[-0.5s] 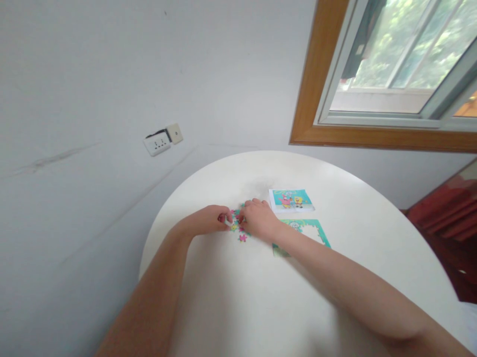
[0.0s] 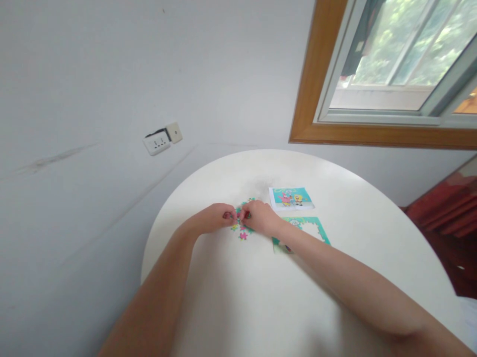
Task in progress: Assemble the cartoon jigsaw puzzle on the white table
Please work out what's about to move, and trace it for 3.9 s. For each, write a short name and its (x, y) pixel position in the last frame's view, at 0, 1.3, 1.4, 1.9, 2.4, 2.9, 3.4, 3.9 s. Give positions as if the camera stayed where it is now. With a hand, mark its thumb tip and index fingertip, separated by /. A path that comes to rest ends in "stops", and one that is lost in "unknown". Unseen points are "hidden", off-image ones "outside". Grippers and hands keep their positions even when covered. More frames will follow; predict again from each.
grey-blue cartoon jigsaw piece: (240, 217) (303, 229) (304, 230) (302, 231) (299, 234) (298, 235) (299, 234) (300, 230)
left hand: (233, 222)/(233, 225) (296, 248)/(308, 248) (296, 250)/(310, 249) (296, 251)/(310, 251) (289, 242)/(299, 249) (288, 244)/(301, 247) (288, 242)/(301, 246) (286, 239)/(298, 242)
right hand: (245, 221)/(241, 222) (306, 228)/(306, 231) (305, 228)/(306, 230) (306, 230)/(304, 233) (302, 234)/(301, 235) (300, 234)/(301, 235) (303, 234)/(302, 234) (305, 227)/(300, 228)

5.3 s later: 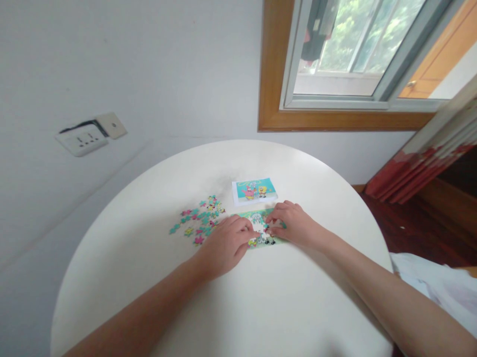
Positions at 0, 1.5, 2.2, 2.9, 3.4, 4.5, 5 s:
left hand: (245, 239)/(261, 237) (218, 206)/(220, 211) (191, 202)/(190, 206) (200, 203)/(205, 197) (207, 201)/(209, 195) (205, 210)/(212, 205) (207, 212)/(212, 208)
right hand: (270, 231)/(267, 225) (269, 210)/(266, 216) (274, 204)/(272, 208) (275, 203)/(274, 207) (275, 204)/(272, 207) (267, 205)/(262, 206) (220, 205)/(222, 203)

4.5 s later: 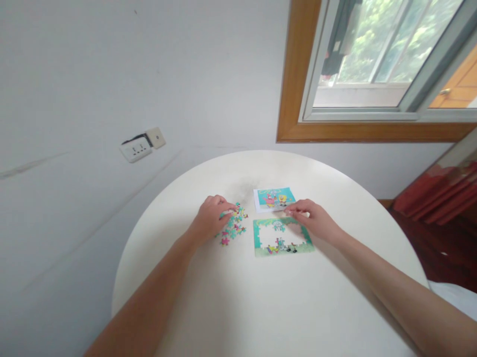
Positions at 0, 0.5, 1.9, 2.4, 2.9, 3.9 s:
turquoise and yellow jigsaw piece: (241, 211) (243, 211) (262, 212) (284, 227) (285, 228) (285, 231)
left hand: (230, 213)/(235, 209) (232, 215)/(235, 211) (259, 217)/(261, 222) (274, 245)/(279, 235) (278, 246)/(280, 237) (276, 247)/(283, 233)
right hand: (289, 212)/(283, 213) (244, 210)/(244, 207) (264, 210)/(267, 219) (284, 224)/(289, 230) (283, 227)/(289, 231) (291, 234)/(288, 231)

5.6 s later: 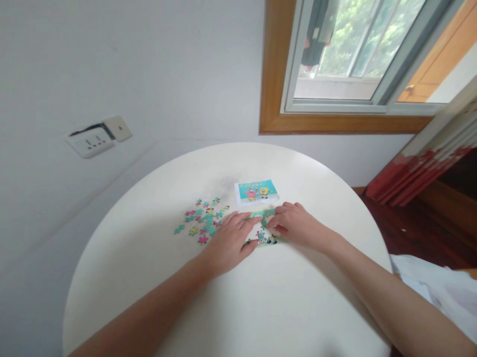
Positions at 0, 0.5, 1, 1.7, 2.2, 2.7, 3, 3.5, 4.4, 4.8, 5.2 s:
left hand: (256, 240)/(261, 221) (257, 241)/(266, 229) (234, 214)/(243, 207) (195, 201)/(200, 197) (193, 211)/(196, 210) (195, 216)/(197, 213) (185, 217)/(190, 213) (183, 227)/(192, 216) (177, 225)/(191, 214) (180, 211)/(188, 204) (200, 204)/(199, 200)
right hand: (277, 228)/(270, 233) (278, 226)/(269, 228) (279, 220)/(269, 222) (282, 216)/(272, 218) (286, 205)/(277, 205) (285, 208)/(276, 209) (284, 209)/(275, 210) stops

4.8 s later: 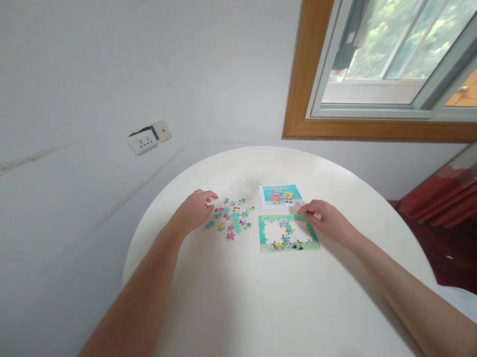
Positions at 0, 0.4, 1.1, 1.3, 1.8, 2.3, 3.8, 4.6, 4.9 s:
turquoise patterned jigsaw piece: (226, 200) (226, 200) (226, 200) (226, 200) (226, 198) (226, 196) (280, 222) (293, 209) (293, 223)
left hand: (211, 205)/(217, 200) (227, 201)/(225, 197) (222, 197)/(223, 198) (217, 198)/(221, 196) (217, 202)/(221, 197) (222, 203)/(224, 202) (281, 242)/(277, 225) (281, 241)/(279, 225) (280, 243)/(281, 228)
right hand: (309, 215)/(299, 216) (309, 215)/(297, 215) (302, 213)/(291, 213) (268, 205)/(260, 205) (226, 202)/(226, 198) (229, 201)/(226, 198) (282, 222)/(285, 226) (296, 212)/(294, 214) (303, 225)/(295, 224)

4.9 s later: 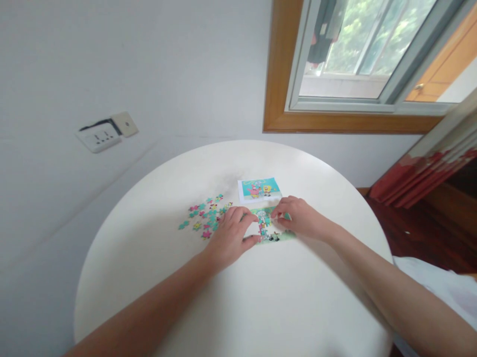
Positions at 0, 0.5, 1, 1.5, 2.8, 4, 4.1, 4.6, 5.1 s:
right hand: (281, 219)/(273, 219) (275, 224)/(272, 224) (275, 225)/(272, 225) (275, 225)/(272, 225) (284, 222)/(267, 224) (276, 227)/(270, 222) stops

